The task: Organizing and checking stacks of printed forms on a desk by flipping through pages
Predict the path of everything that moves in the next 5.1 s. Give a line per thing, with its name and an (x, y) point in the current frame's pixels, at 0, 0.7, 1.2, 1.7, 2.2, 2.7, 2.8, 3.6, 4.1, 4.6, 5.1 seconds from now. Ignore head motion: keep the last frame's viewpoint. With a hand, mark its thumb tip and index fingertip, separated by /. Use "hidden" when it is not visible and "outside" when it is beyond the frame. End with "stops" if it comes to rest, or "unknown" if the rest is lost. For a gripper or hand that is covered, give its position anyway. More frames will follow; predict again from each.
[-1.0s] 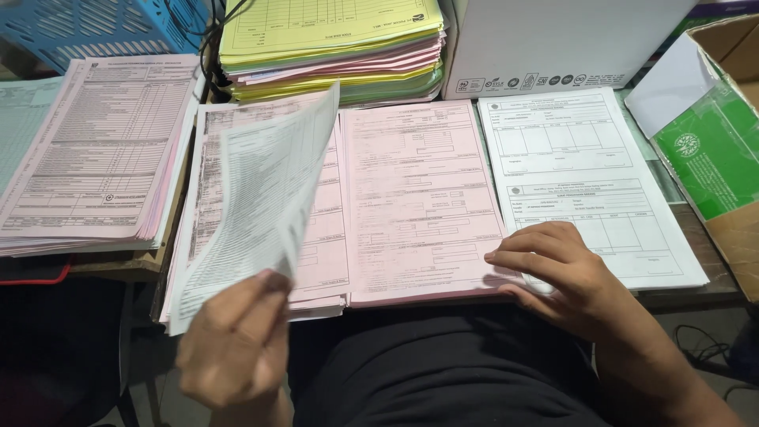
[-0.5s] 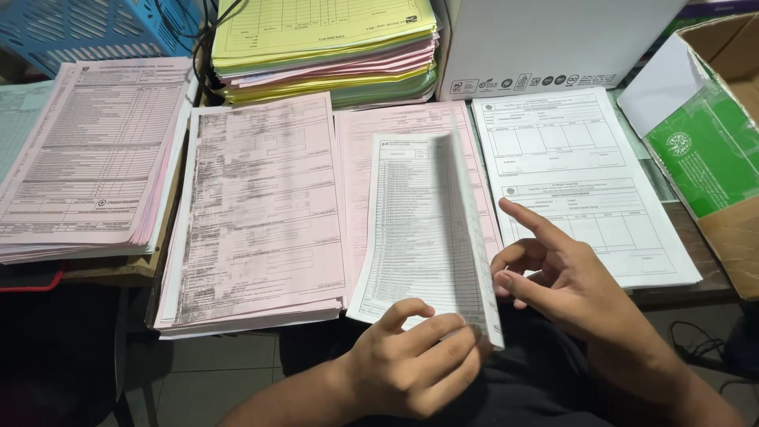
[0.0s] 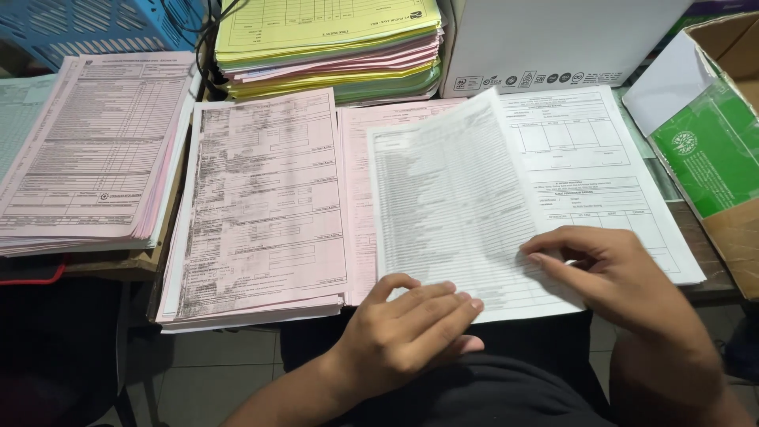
white printed checklist sheet: (463, 213) (574, 190) stops
left hand: (481, 336)/(472, 308) (431, 297)/(435, 284) (432, 296)/(434, 284) (432, 296)/(435, 286) (433, 295)/(435, 284) (433, 295)/(435, 285) (433, 295)/(435, 285) (434, 296)/(436, 285) (434, 297)/(436, 286) (435, 295)/(437, 285) (386, 338)/(389, 323)
right hand: (537, 261)/(525, 255) (658, 229)/(664, 204) (657, 226)/(665, 200) (657, 227)/(665, 198) (655, 227)/(666, 200) (668, 214)/(697, 177) (646, 221)/(672, 178) (505, 255)/(500, 226) (503, 256)/(502, 229) (524, 236)/(527, 199) (522, 236)/(528, 196)

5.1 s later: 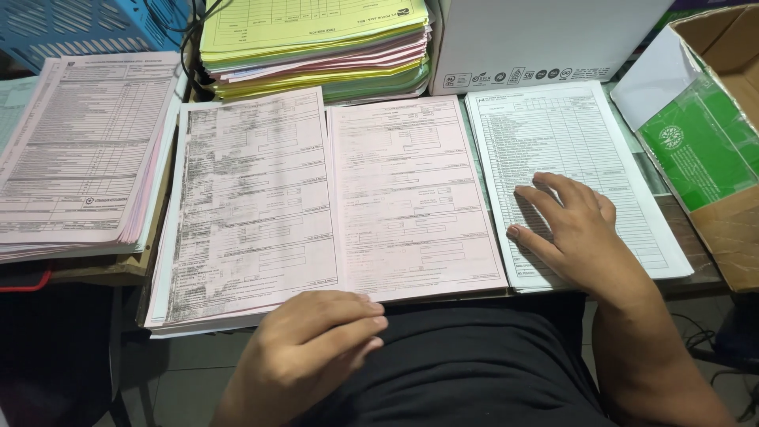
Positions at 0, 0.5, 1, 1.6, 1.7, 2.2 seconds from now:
pink form with black smudges: (253, 202) (253, 202) (251, 195) (394, 183) (422, 201) (415, 198)
left hand: (379, 338)/(381, 322) (270, 324)/(276, 293) (236, 285)/(247, 258) (408, 298)/(425, 281) (441, 298)/(461, 278) (447, 287)/(465, 267)
right hand: (513, 232)/(518, 192) (543, 222)/(545, 199) (540, 224)/(546, 197) stops

